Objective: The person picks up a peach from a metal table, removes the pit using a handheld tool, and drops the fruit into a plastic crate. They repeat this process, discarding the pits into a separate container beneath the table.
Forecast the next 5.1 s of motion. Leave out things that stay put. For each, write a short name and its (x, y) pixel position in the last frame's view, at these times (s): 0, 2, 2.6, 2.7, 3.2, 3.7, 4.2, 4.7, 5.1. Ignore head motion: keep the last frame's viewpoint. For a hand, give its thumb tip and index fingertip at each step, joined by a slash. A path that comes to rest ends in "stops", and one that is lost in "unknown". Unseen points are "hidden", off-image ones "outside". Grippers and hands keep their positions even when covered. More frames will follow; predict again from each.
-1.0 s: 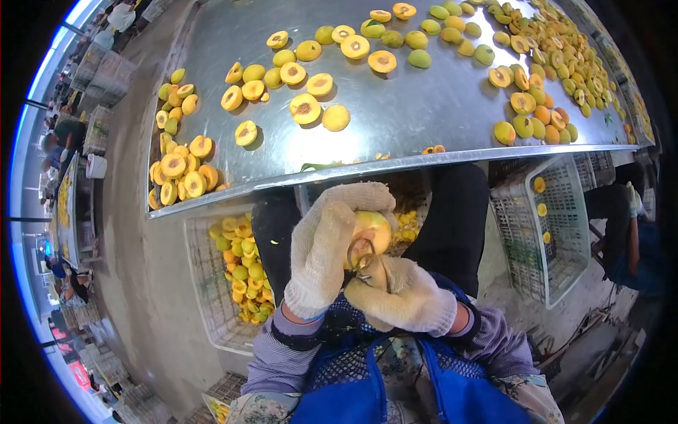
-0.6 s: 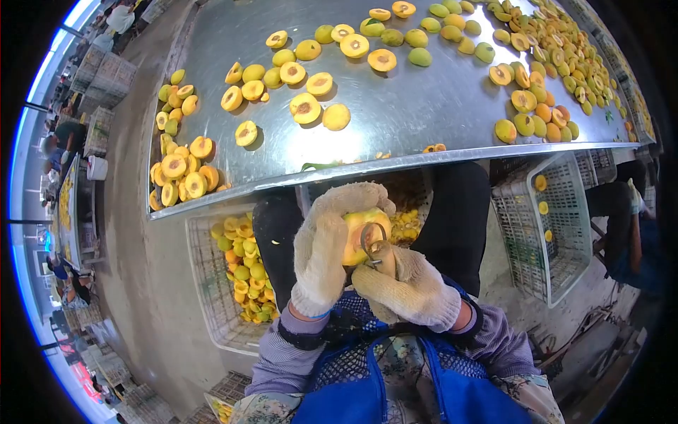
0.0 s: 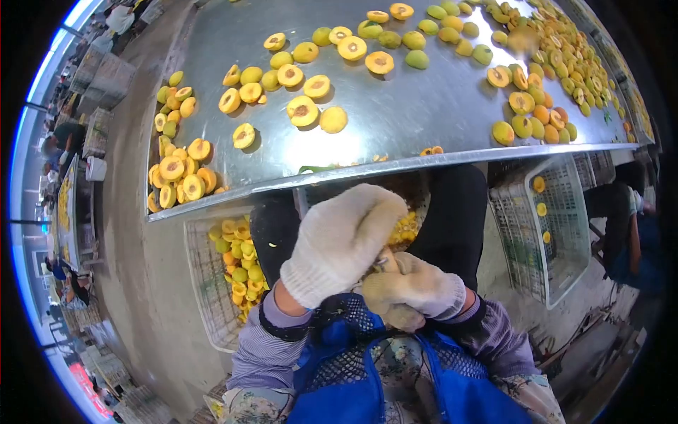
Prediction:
metal loop pitting tool: (386, 261) hidden (350, 299) (351, 302) (352, 289) (366, 277) (355, 263) (339, 239) (335, 223)
yellow-green peach half: hidden hidden (315, 294) (335, 304) (344, 279) (357, 265) (301, 231) hidden hidden
yellow peach half: (244, 136) (244, 136) (244, 136) (244, 136) (244, 136) (244, 136) (244, 136) (243, 135) (288, 156)
left hand: (392, 220)/(392, 211) (319, 280)/(306, 248) (333, 300)/(343, 277) (327, 293)/(345, 273) (336, 270)/(361, 253) (323, 241)/(369, 223) (255, 201)/(294, 195) (243, 139)/(226, 134) (289, 149)/(291, 139)
right hand: (371, 286)/(380, 305) (353, 277)/(373, 295) (359, 308)/(358, 314) (364, 314)/(363, 318) (363, 331)/(373, 343) (364, 312)/(368, 327) (343, 305)/(344, 303) (335, 267)/(350, 276) (326, 248)/(341, 260)

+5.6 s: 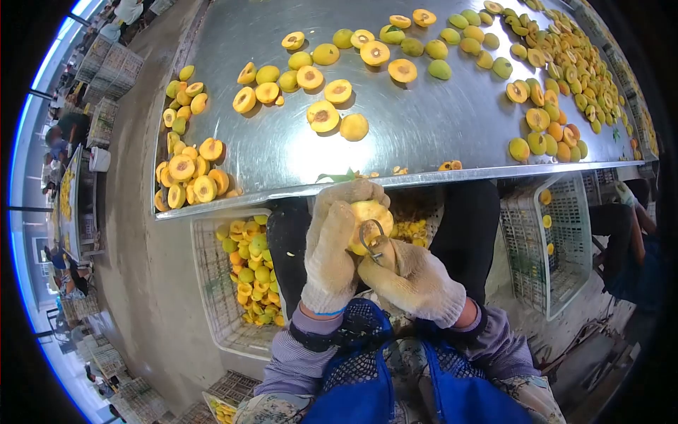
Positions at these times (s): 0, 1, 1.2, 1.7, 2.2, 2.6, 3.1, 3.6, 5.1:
metal loop pitting tool: (374, 244) (391, 300) (405, 257) (411, 222) (402, 224) (403, 256) (406, 270) (431, 298) (390, 234)
yellow peach half: (368, 226) (357, 238) hidden hidden hidden hidden hidden hidden hidden
orange-yellow peach half: (309, 77) (309, 77) (309, 77) (309, 74) (346, 120) (367, 205) (404, 254) hidden hidden
large peach half with red center: (323, 117) (323, 117) (323, 117) (323, 117) (323, 117) (323, 117) (323, 117) (323, 117) (322, 148)
left hand: (334, 207)/(367, 189) (315, 199)/(359, 205) (264, 210)/(259, 201) (320, 75)/(299, 61) (360, 125)/(351, 101) (369, 201)/(375, 174) (394, 240)/(417, 214) (444, 259)/(453, 239) (327, 154)/(313, 145)
right hand: (366, 270)/(379, 286) (391, 334)/(396, 330) (397, 286)/(409, 297) (401, 246)/(408, 258) (394, 246)/(400, 257) (395, 271)/(401, 279) (393, 295)/(400, 299) (412, 319)/(420, 332) (397, 254)/(392, 270)

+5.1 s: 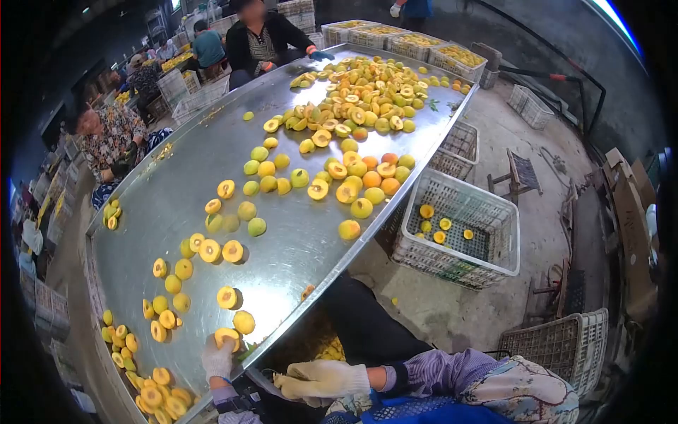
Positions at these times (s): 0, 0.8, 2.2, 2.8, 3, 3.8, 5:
metal loop pitting tool: (272, 377) (285, 384) (307, 391) (304, 402) (300, 418) (292, 379) (304, 382)
large peach half with red center: (226, 339) (261, 379) (297, 378) (303, 392) (289, 394) hidden hidden
round golden peach half: (244, 322) (244, 322) (244, 322) (244, 322) (244, 322) (249, 317) (289, 376)
left hand: (230, 342)/(219, 340) (230, 381)/(248, 355) (278, 373)/(287, 361) (277, 392)/(289, 374) (243, 382)/(273, 372) (259, 320)/(247, 307) (243, 377)/(276, 352)
right hand: (281, 386)/(298, 394) (296, 402)/(301, 396) (312, 402)/(339, 415) (318, 412)/(347, 419) (316, 422)/outside (303, 397)/(324, 406) (307, 397)/(322, 399)

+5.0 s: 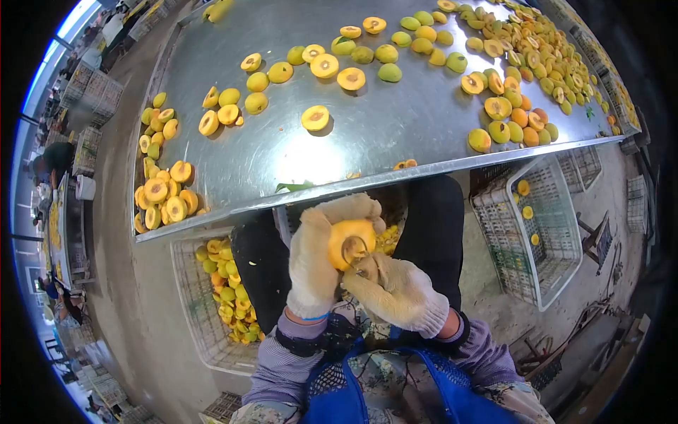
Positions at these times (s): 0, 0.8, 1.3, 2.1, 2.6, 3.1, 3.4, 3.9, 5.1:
metal loop pitting tool: (358, 261) hidden hidden (353, 296) (341, 277) (287, 239) (281, 208) (276, 222) (272, 208)
round golden peach half: (351, 243) hidden hidden (359, 284) (252, 238) hidden hidden hidden hidden
left hand: (300, 212)/(360, 204) (352, 230)/(370, 225) (374, 247)/(383, 235) (314, 275)/(369, 275) (229, 236)/(236, 217) (264, 331)/(252, 328) (292, 351)/(272, 348) (301, 349)/(269, 344) (299, 348)/(268, 342)
right hand: (350, 282)/(360, 292) (353, 304)/(349, 310) (366, 318)/(366, 322) (355, 316)/(335, 323) (353, 317)/(359, 322) (290, 253)/(301, 265) (274, 222)/(285, 228) (265, 237)/(275, 237) (256, 229)/(266, 214)

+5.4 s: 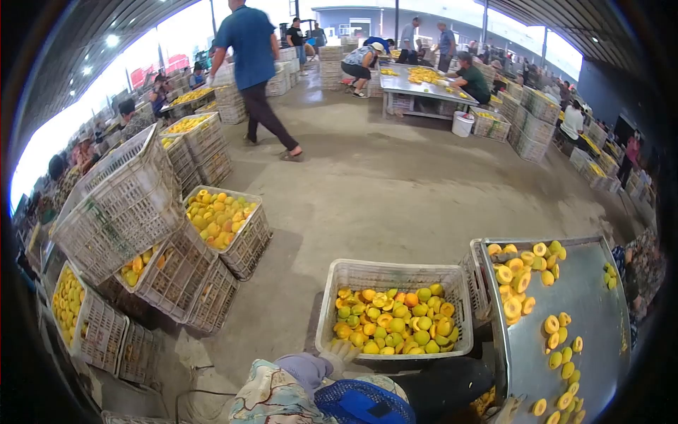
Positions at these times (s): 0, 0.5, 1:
metal loop pitting tool: (516, 403) (518, 414) outside
left hand: (345, 380)/(357, 350) (344, 377)/(355, 350) (454, 344)/(453, 333)
right hand: (513, 394)/(511, 394) (512, 409)/(497, 418) outside

